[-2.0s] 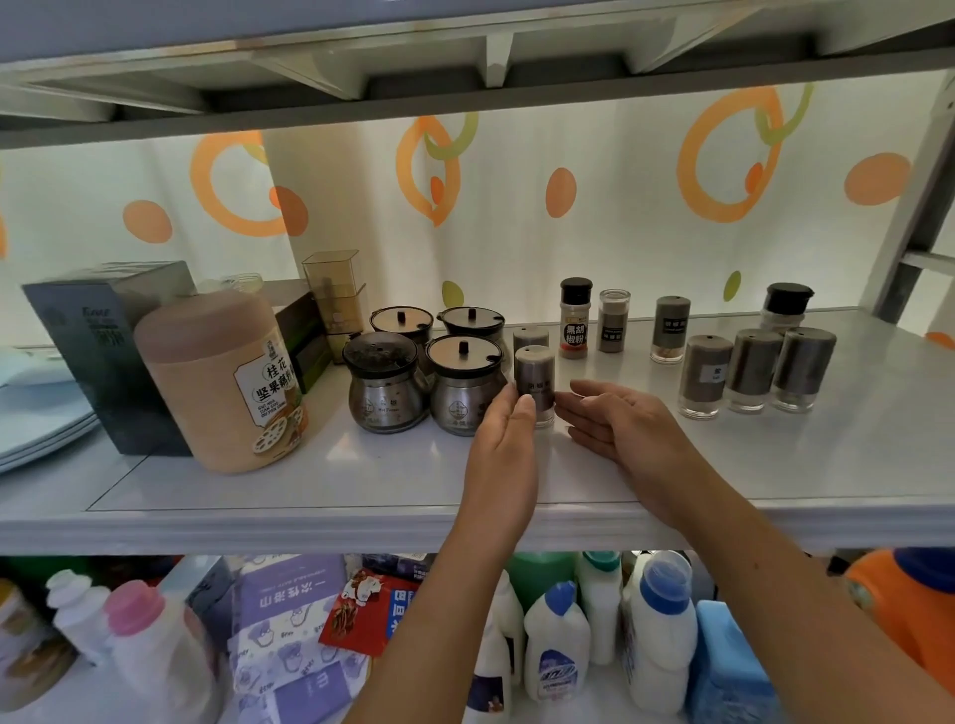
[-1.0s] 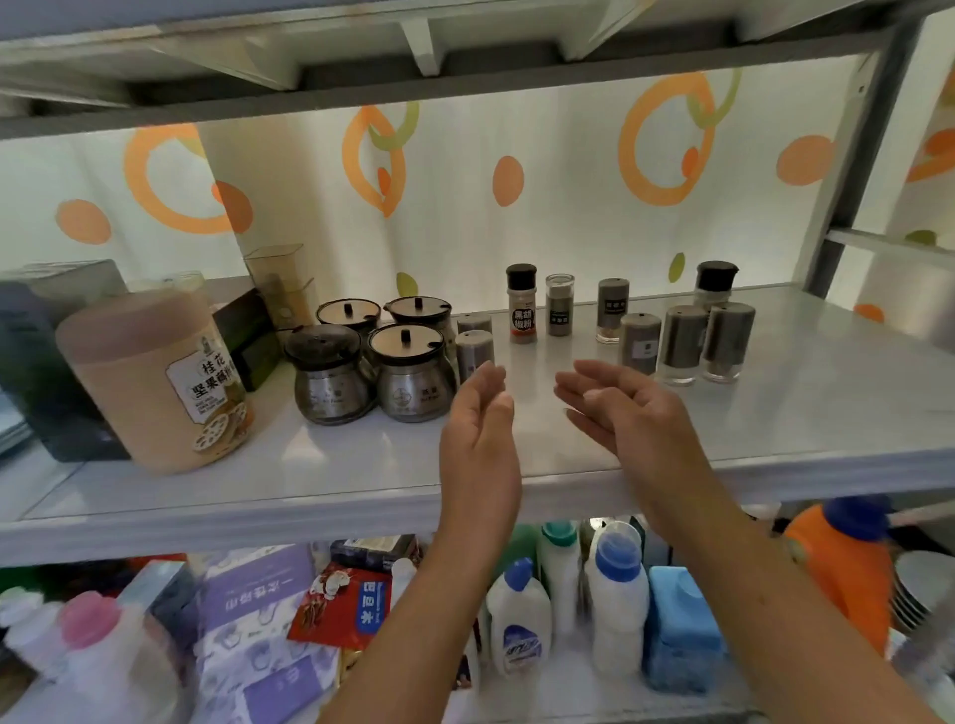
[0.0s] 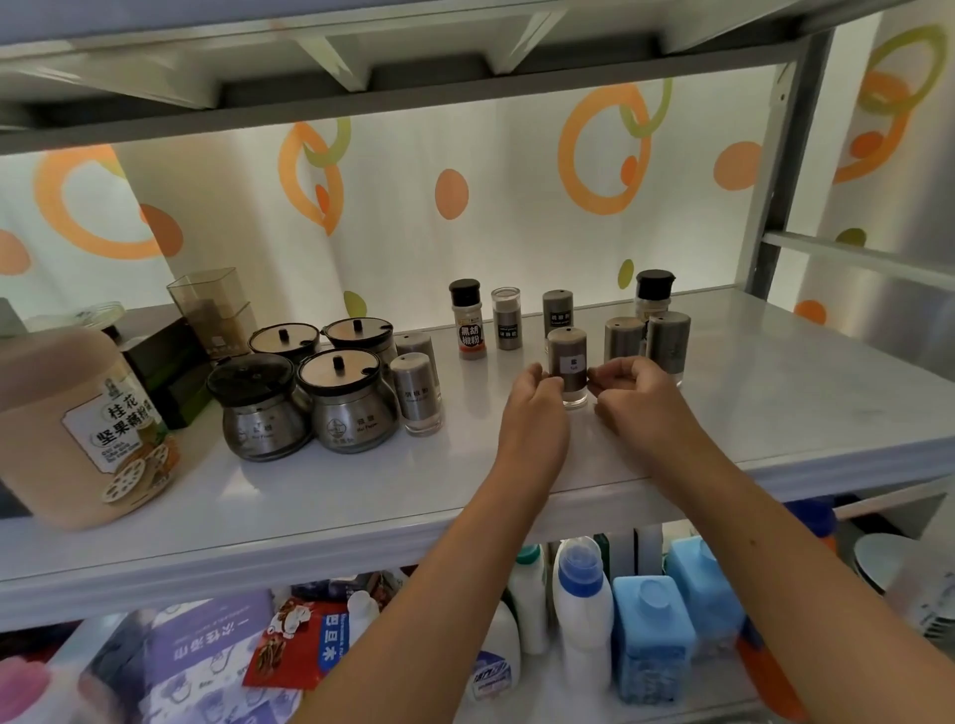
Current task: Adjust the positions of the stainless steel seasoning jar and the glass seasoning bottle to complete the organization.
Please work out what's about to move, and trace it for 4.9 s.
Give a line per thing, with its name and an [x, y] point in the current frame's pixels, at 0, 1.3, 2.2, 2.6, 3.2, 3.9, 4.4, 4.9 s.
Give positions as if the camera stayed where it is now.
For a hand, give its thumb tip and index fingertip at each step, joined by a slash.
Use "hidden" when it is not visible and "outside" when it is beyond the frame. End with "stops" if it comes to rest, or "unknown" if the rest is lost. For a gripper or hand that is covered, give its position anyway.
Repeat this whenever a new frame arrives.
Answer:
stainless steel seasoning shaker: [569, 366] [522, 363] [471, 362] [461, 356] [456, 360] stops
left hand: [555, 379]/[569, 368] [514, 390]/[532, 370] [490, 388]/[485, 366] [481, 386]/[459, 361] [473, 381]/[456, 363] [471, 381]/[453, 360] [595, 373]/[613, 384] [606, 337]/[644, 354]
right hand: [599, 398]/[592, 371] [555, 405]/[541, 383] [497, 402]/[487, 380] [486, 400]/[473, 380] [485, 406]/[474, 379] [485, 407]/[477, 378] [663, 397]/[657, 374] [650, 392]/[638, 367]

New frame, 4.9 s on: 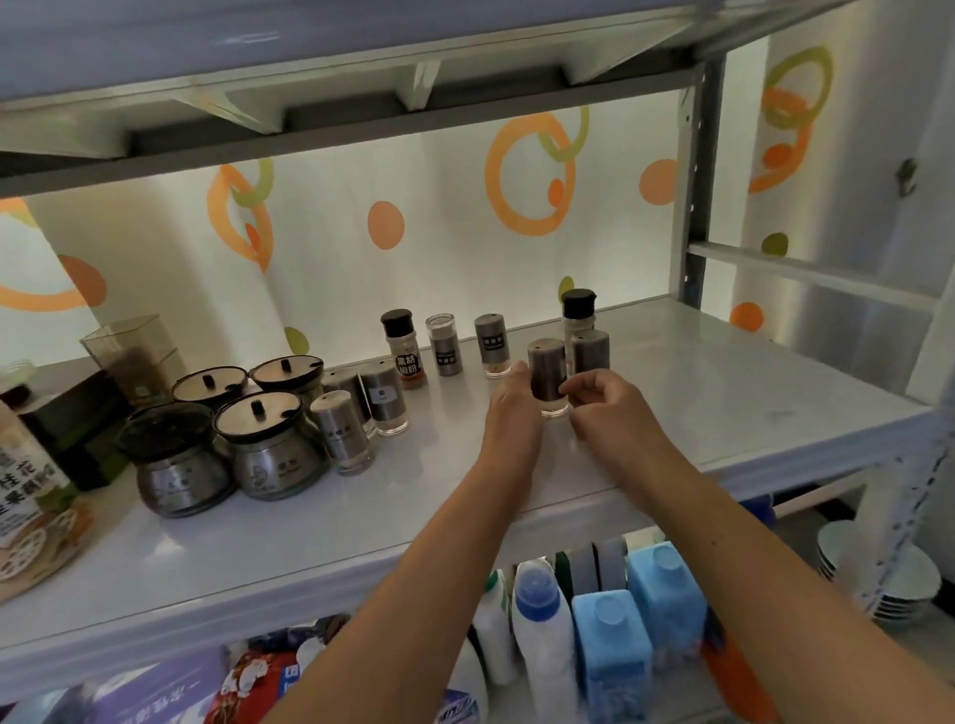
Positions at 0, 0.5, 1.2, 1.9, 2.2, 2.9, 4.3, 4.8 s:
stainless steel seasoning shaker: [549, 376] [534, 385] [491, 393] [406, 411] [396, 413] [392, 415] [379, 421] [381, 418]
left hand: [524, 361]/[564, 375] [502, 371]/[528, 369] [468, 386]/[500, 387] [372, 411]/[401, 406] [354, 433]/[384, 420] [328, 446]/[347, 420] [335, 446]/[337, 426] [487, 406]/[514, 386]
right hand: [572, 411]/[557, 388] [569, 417]/[552, 390] [519, 412]/[514, 397] [448, 443]/[431, 418] [436, 427]/[420, 414] [435, 440]/[419, 414] [433, 447]/[415, 420] [604, 308]/[607, 299]

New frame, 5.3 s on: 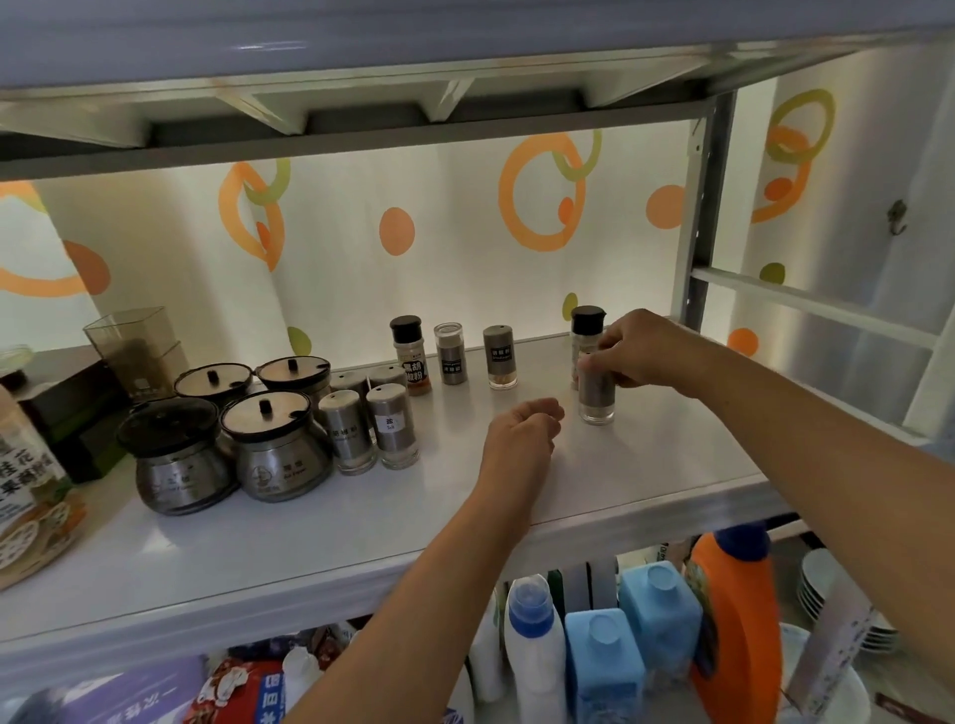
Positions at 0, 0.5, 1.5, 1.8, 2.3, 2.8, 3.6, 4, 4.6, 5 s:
stainless steel seasoning shaker: [597, 387] [491, 394] [433, 397] [423, 400] [419, 399] [417, 400] [413, 391] stops
steel shaker with black label: [500, 357] [500, 357] [500, 357] [500, 357] [500, 357] [500, 357] [500, 357] [498, 357] [501, 372] [491, 397]
left hand: [545, 426]/[571, 408] [480, 432]/[503, 412] [447, 451]/[458, 413] [448, 452]/[477, 422] [447, 454]/[470, 417] [449, 454]/[465, 414] [455, 456]/[464, 414] stops
right hand: [577, 365]/[591, 363] [470, 375]/[493, 380] [479, 399]/[477, 384] [477, 408]/[461, 387] [473, 421]/[455, 386] [474, 425]/[455, 385] [498, 355]/[531, 327] [480, 355]/[504, 335] [481, 373]/[505, 355] [471, 398]/[492, 374]

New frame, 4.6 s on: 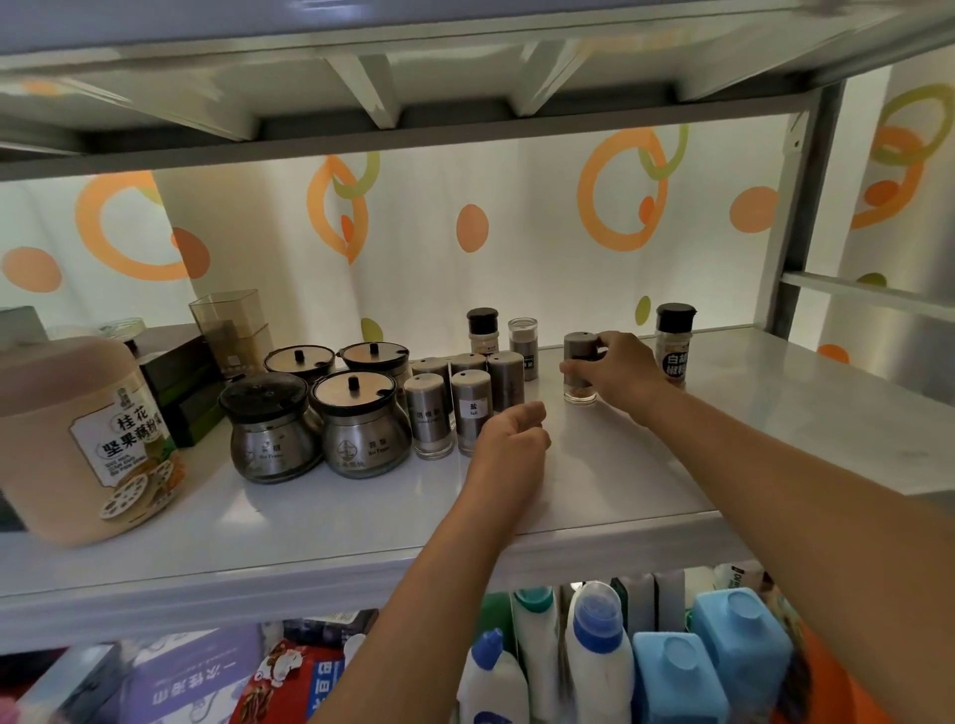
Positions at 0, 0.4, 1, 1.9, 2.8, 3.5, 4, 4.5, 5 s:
steel shaker with black label: [580, 367] [575, 391] [562, 411] [520, 409] [509, 403] stops
glass spice bottle with clear cap: [524, 345] [524, 345] [524, 345] [524, 345] [524, 345] [524, 345] [527, 348] [564, 389] [568, 403]
left hand: [539, 445]/[544, 407] [542, 447]/[541, 402] [541, 447]/[555, 403] [509, 453]/[525, 423] [517, 455]/[534, 424] [562, 449]/[558, 400] [564, 450]/[566, 400] [542, 443]/[571, 410] [509, 469]/[543, 431]
right hand: [559, 367]/[582, 351] [552, 389]/[573, 368] [548, 431]/[565, 384] [532, 424]/[544, 396] [563, 430]/[538, 409] [526, 356]/[553, 337] [514, 357]/[527, 350] [546, 396]/[551, 381] [555, 410]/[573, 368]

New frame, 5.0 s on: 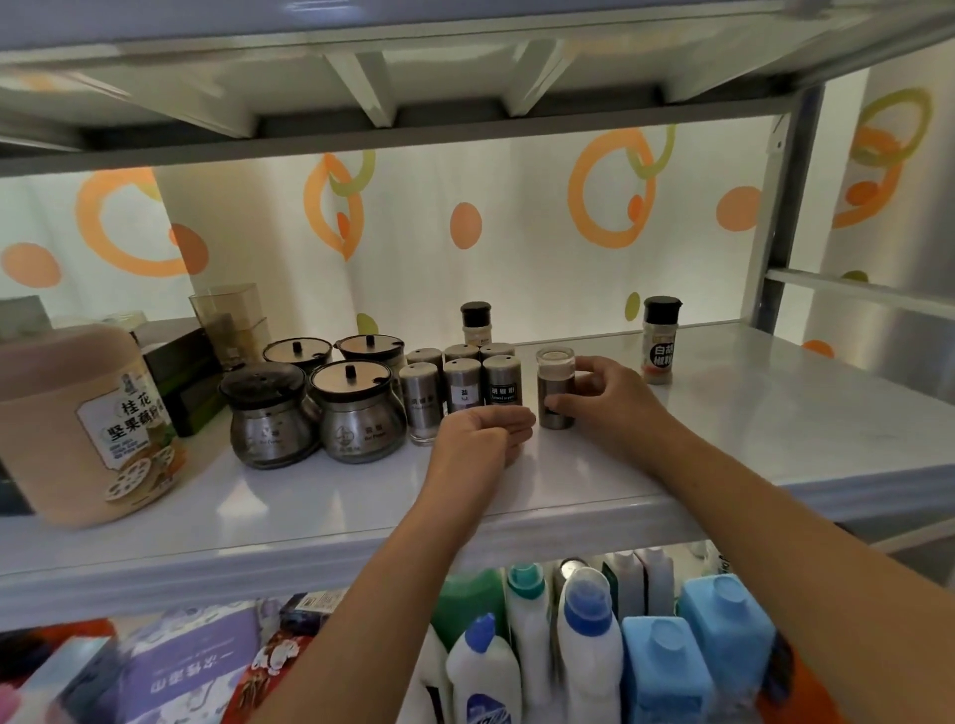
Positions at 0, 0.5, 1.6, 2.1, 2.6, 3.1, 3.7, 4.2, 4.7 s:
glass spice bottle with clear cap: [557, 388] [556, 388] [553, 390] [552, 390] [542, 378] [531, 369] stops
black-capped white pepper bottle: [660, 340] [660, 340] [660, 340] [660, 340] [660, 340] [660, 340] [653, 343] [580, 380] [555, 385]
left hand: [500, 453]/[534, 416] [500, 455]/[533, 417] [501, 451]/[536, 416] [504, 455]/[535, 416] [508, 451]/[537, 416] [592, 411]/[608, 372] [589, 428]/[589, 382] [544, 454]/[565, 392] [520, 456]/[529, 403]
right hand: [546, 397]/[563, 358] [542, 420]/[554, 384] [539, 422]/[549, 382] [538, 423]/[548, 383] [528, 408]/[539, 381] [659, 359]/[684, 345] [634, 343]/[651, 335] [559, 391]/[575, 377] [539, 414]/[558, 368]

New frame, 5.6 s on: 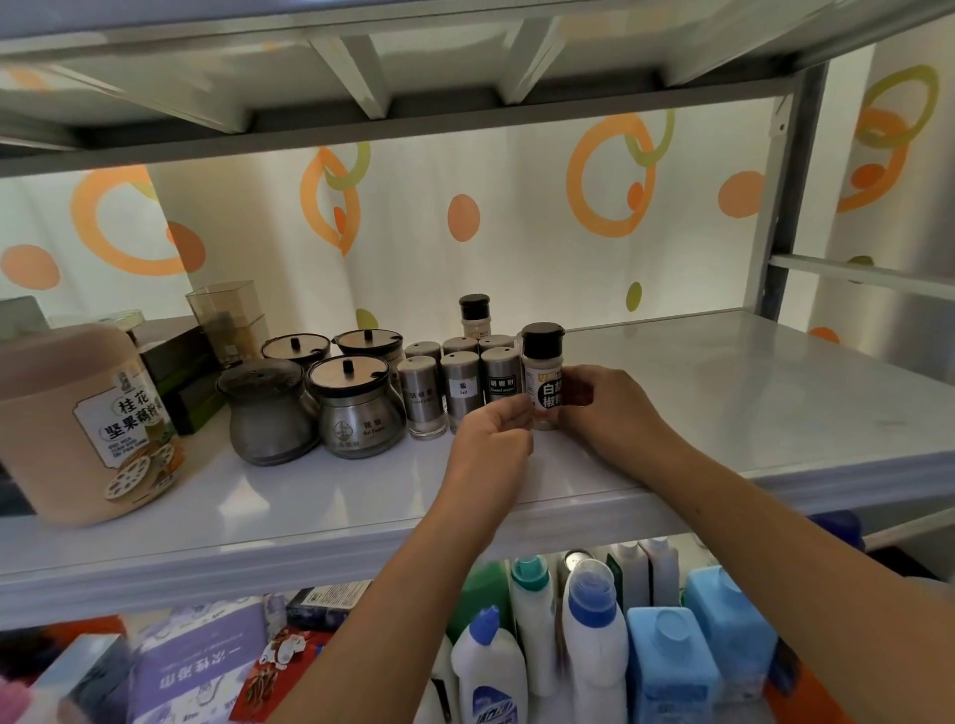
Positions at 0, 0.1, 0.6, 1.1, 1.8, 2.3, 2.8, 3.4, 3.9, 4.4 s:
black-capped black pepper bottle: [476, 318] [476, 318] [476, 318] [477, 326] [582, 335] [619, 368] [609, 365] [588, 370] stops
left hand: [520, 452]/[534, 397] [519, 452]/[538, 397] [487, 386]/[507, 333] [451, 263]/[469, 278] [533, 246]/[535, 250] [542, 367]/[573, 351] [518, 428]/[552, 404] [513, 429]/[537, 390] [511, 430]/[533, 390] [493, 421]/[523, 389]
right hand: [541, 409]/[539, 379] [542, 411]/[539, 379] [584, 315]/[590, 299] [470, 309]/[475, 286] [569, 318]/[564, 301] [604, 343]/[597, 311] [603, 384]/[614, 348] [577, 406]/[591, 358] [579, 409]/[584, 363] [607, 364]/[620, 338]

